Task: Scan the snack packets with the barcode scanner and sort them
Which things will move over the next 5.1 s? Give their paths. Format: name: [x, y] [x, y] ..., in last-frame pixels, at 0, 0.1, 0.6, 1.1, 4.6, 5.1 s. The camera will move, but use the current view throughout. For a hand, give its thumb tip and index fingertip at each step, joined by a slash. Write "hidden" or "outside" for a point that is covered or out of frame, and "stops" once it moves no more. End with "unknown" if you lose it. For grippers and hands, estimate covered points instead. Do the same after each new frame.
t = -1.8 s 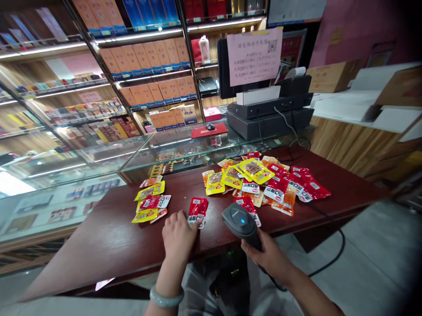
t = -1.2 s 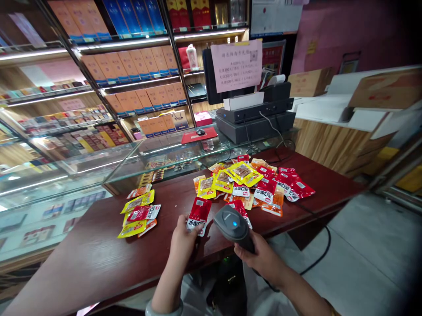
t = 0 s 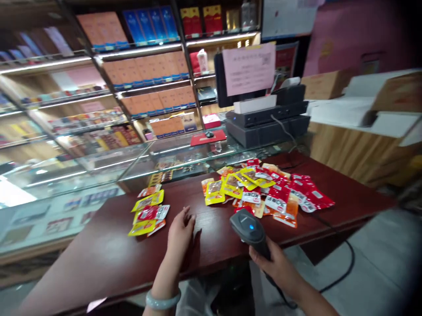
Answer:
gray handheld barcode scanner: [249, 229] [244, 232] [237, 235] hidden [196, 226] [200, 231]
red and white snack packet: [153, 213] [153, 213] [169, 216] [195, 226] [247, 226] [247, 226]
yellow snack packet: [142, 227] [142, 227] [142, 227] [142, 227] [172, 221] [228, 218]
left hand: [194, 215]/[191, 207] [179, 221]/[173, 212] [182, 224]/[178, 212] [194, 229]/[181, 223] [180, 228]/[173, 225] [190, 221]/[184, 208]
right hand: [246, 248]/[244, 240] [242, 250]/[240, 244] [234, 253]/[233, 243] unknown

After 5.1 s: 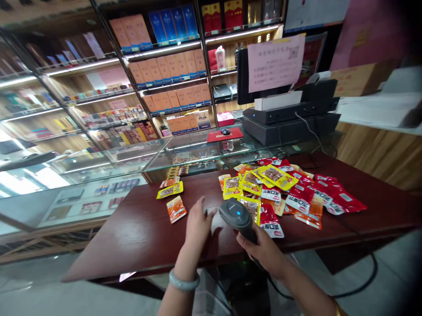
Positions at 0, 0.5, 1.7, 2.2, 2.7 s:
gray handheld barcode scanner: [225, 219] [228, 224] [238, 212] [236, 211] [227, 217]
orange snack packet: [176, 209] [183, 206] [242, 198] stops
yellow snack packet: [169, 190] [169, 190] [169, 190] [168, 190] [177, 204]
left hand: [211, 211]/[204, 199] [184, 214]/[174, 214] [236, 197]/[237, 201] [189, 192]/[181, 184] [186, 211]/[187, 206]

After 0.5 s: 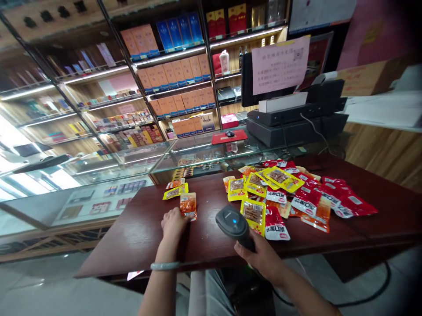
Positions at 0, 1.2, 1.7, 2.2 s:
gray handheld barcode scanner: [233, 225] [243, 213] [241, 212] [232, 217]
orange snack packet: [189, 206] [247, 200] stops
yellow snack packet: [175, 191] [175, 191] [174, 191] [183, 204]
left hand: [190, 214]/[180, 214] [241, 198]/[242, 202] [194, 193]/[186, 185] [191, 212]/[192, 207]
right hand: [232, 243]/[232, 239] [241, 229]/[240, 223] [239, 226]/[237, 217] [230, 232]/[232, 233]

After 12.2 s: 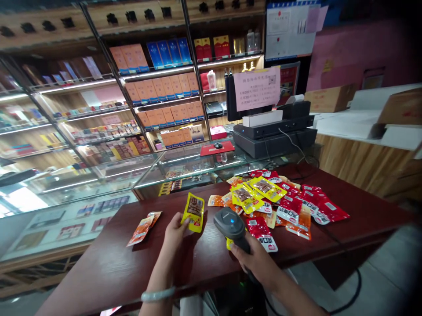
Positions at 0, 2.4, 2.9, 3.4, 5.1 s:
gray handheld barcode scanner: [230, 225] hidden [238, 243] hidden [254, 232]
yellow snack packet: [194, 212] [172, 230] stops
yellow snack packet: hidden [204, 239] [184, 231] [164, 223] [164, 223]
left hand: [194, 217]/[187, 222] [202, 247]/[195, 247] unknown

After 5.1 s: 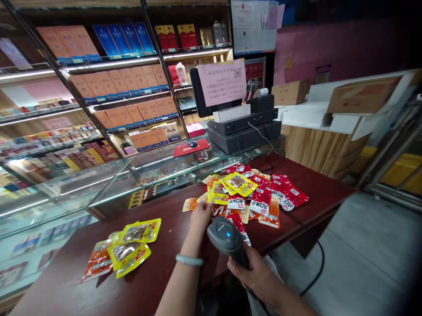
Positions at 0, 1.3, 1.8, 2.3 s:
gray handheld barcode scanner: [226, 237] [219, 232] [246, 219] [263, 212]
yellow snack packet: [218, 192] [148, 228] [162, 208] [162, 208]
left hand: [212, 200]/[210, 208] [147, 240]/[139, 246] [231, 194]/[227, 205] [239, 188]/[234, 194]
right hand: [225, 260]/[228, 261] [218, 254]/[225, 256] [246, 237]/[246, 241] [264, 228]/[260, 230]

